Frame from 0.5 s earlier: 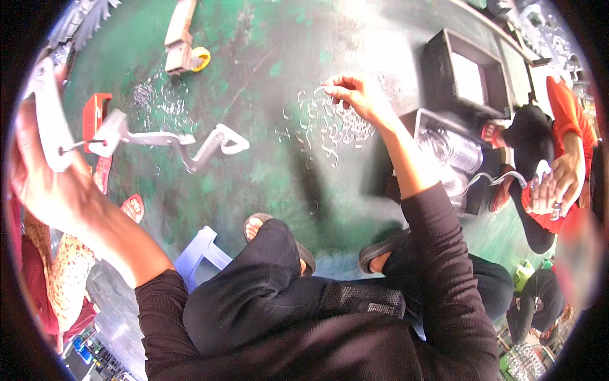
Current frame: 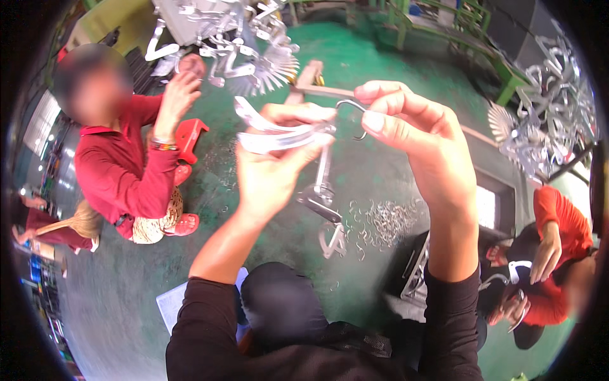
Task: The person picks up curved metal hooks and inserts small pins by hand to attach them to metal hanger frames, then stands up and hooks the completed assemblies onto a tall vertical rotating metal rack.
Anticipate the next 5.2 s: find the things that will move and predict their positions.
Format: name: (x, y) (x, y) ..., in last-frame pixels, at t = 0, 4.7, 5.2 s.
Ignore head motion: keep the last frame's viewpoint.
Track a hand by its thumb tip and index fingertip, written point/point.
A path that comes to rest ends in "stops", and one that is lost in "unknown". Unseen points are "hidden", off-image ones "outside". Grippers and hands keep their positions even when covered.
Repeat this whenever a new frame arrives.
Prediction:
bunch of bent silver metal brackets: (285, 138) (306, 154) (332, 9)
left hand: (323, 139)/(310, 113) (322, 25)/(321, 27) (377, 33)/(373, 28)
right hand: (370, 122)/(366, 126) (365, 241)/(369, 239) outside

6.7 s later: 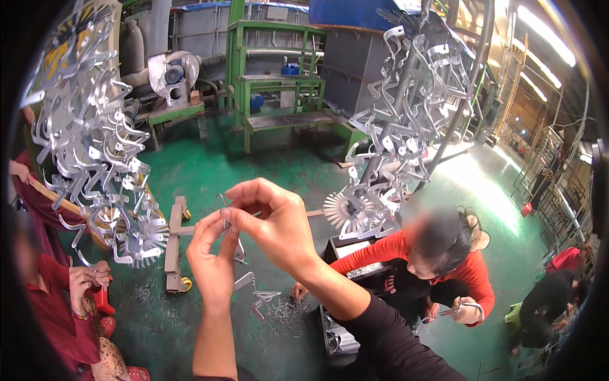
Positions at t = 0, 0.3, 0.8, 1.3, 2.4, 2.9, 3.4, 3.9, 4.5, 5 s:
bunch of bent silver metal brackets: (236, 246) (261, 204) (290, 75) (290, 8) (321, 9) (334, 27) (332, 59) (349, 71) (355, 78) (362, 82)
small curved wire hook: (223, 201) (247, 137) (277, 16) outside outside (333, 11) (344, 30) hidden hidden hidden
tall rotating metal rack with spoked discs: (400, 119) (400, 119) (400, 119) (400, 119) (400, 119) (400, 119) (413, 124) (411, 130) stops
left hand: (237, 226)/(229, 215) (256, 180)/(249, 172) (275, 72)/(267, 73) (297, 23)/(286, 10) (315, 13)/(309, 4) (333, 21)/(329, 21) (347, 33)/(345, 34) (365, 44)/(361, 45) (370, 51)/(370, 50) (368, 55)/(369, 51)
right hand: (228, 210)/(233, 196) (254, 146)/(260, 136) (293, 21)/(297, 22) outside outside (337, 7)/(339, 6) outside (424, 7)/(432, 10) stops

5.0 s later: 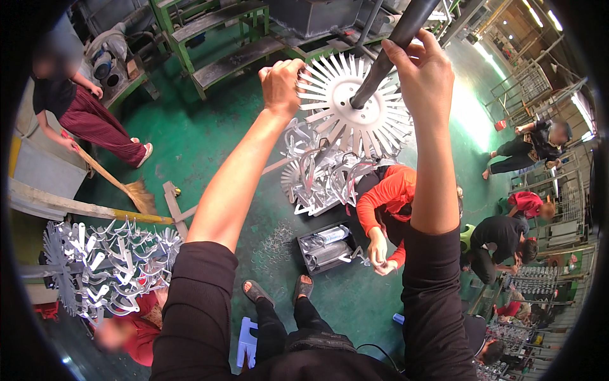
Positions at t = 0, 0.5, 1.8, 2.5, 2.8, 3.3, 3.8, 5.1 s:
stack of bent silver metal brackets: hidden hidden hidden hidden hidden (316, 257) (316, 256) (284, 254)
left hand: (301, 78)/(303, 74) (314, 85)/(308, 68) (263, 340)/(262, 331) (288, 290)/(288, 283) (289, 267)/(289, 260) (298, 265)/(299, 261) (298, 265)/(299, 263) (285, 250)/(289, 248)
right hand: (388, 43)/(403, 33) (383, 40)/(402, 33) (332, 329)/(329, 323) (326, 274)/(327, 273) (322, 244)/(322, 243) (318, 258)/(323, 255) (317, 256)/(323, 254) (319, 245)/(319, 241)

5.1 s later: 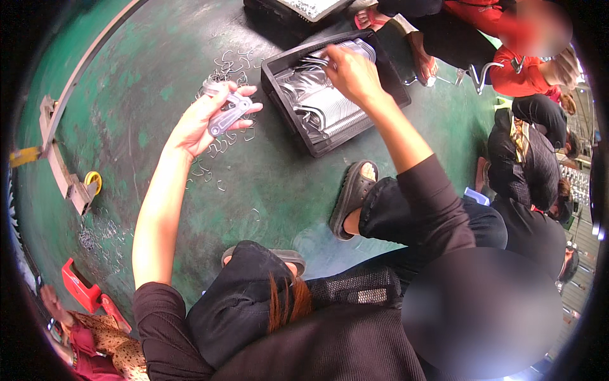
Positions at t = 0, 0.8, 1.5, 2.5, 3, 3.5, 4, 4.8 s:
stack of bent silver metal brackets: (226, 108) (247, 106) (233, 123) (237, 125) (196, 170) (182, 185) (155, 191) (166, 175)
left hand: (226, 90)/(242, 88) (262, 128)/(263, 120) (242, 118)/(249, 115) (240, 127)/(254, 107) (198, 161)/(212, 145) (174, 179)/(182, 169) (147, 184)/(153, 172) (178, 180)/(180, 170)
right hand: (325, 71)/(321, 61) (251, 115)/(259, 107) (315, 121)/(313, 112) (224, 109)/(225, 85) (209, 174)/(207, 154) (203, 169)/(202, 154) (208, 153)/(203, 142) (237, 115)/(240, 109)

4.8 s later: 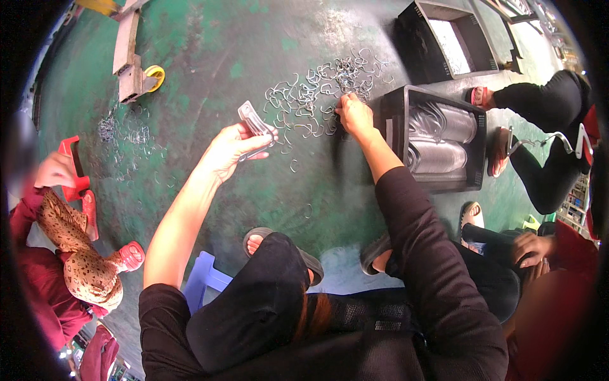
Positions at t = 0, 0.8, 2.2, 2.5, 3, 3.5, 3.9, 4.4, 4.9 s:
stack of bent silver metal brackets: (255, 124) (269, 105) (274, 100) (250, 96) (239, 74) (218, 75) (186, 84) (170, 84) (197, 71)
small curved wire hook: (340, 105) (287, 84) (286, 84) (320, 82) (284, 116) (255, 138) (241, 114) (220, 111) (242, 107)
left hand: (267, 137)/(271, 128) (276, 124)/(270, 108) (287, 116)/(280, 102) (272, 103)/(275, 90) (258, 82)/(260, 64) (251, 77)/(245, 57) (211, 73)/(206, 56) (184, 73)/(182, 58) (219, 68)/(213, 49)
right hand: (339, 110)/(345, 106) (290, 90)/(303, 76) (292, 87)/(309, 82) (327, 81)/(344, 77) (292, 123)/(308, 112) (263, 137)/(275, 123) (299, 94)/(303, 84) (380, 87)/(383, 87) (379, 69)/(378, 69)

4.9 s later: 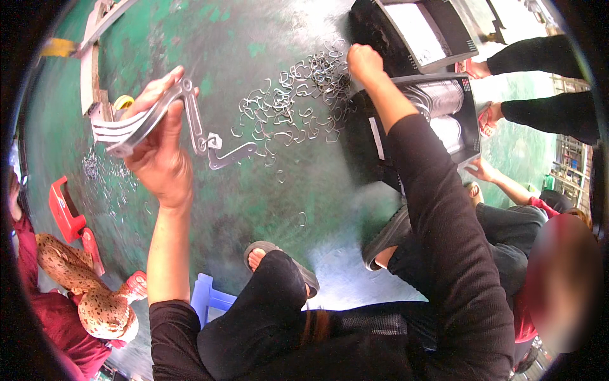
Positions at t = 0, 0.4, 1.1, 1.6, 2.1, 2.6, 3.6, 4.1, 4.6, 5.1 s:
stack of bent silver metal brackets: (150, 116) (141, 129) (192, 100) (244, 93) (225, 97) (171, 83) (50, 174) (45, 154) (53, 158) (102, 104)
small curved wire hook: hidden (345, 69) (331, 54) (259, 91) (260, 97) (263, 111) (148, 164) (109, 171) (137, 161) hidden
small curved wire hook: hidden hidden hidden hidden hidden hidden hidden (313, 109) (309, 110) (60, 119)
left hand: (173, 105)/(160, 87) (173, 112)/(150, 100) (234, 105)/(223, 87) (277, 106)/(268, 87) (259, 114)/(249, 88) (199, 88)/(202, 58) (73, 121)/(57, 92) (40, 155)/(41, 125) (72, 120)/(63, 89) (146, 95)/(126, 74)
right hand: (356, 58)/(356, 58) (345, 70)/(353, 67) (329, 52)/(329, 57) (274, 99)/(286, 64) (272, 106)/(292, 86) (280, 122)/(306, 110) (298, 76)/(297, 70) (315, 115)/(311, 105) (314, 111)/(316, 105) (71, 132)/(87, 94)

